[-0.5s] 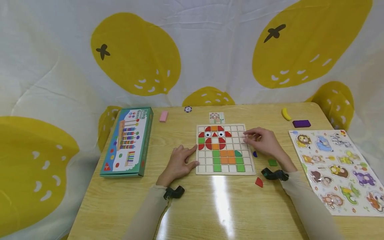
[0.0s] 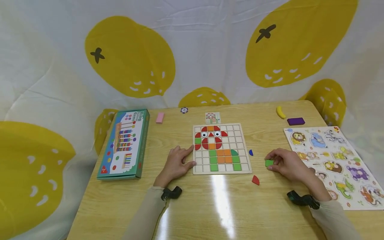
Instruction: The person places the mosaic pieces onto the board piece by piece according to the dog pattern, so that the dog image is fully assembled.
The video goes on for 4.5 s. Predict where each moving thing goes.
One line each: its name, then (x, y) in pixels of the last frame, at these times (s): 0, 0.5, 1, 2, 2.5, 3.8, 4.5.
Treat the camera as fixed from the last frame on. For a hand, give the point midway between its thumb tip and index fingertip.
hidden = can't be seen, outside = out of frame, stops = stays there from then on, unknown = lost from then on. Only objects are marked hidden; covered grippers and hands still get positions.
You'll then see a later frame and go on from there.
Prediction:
green square mosaic tile: (269, 163) (236, 138) (225, 140) stops
red quarter-circle mosaic tile: (256, 180) (256, 180) (256, 180) (256, 179) (244, 149) (227, 145) (226, 145)
right hand: (268, 163) (237, 138) (226, 140) (255, 181) (244, 147) (232, 142) (252, 153)

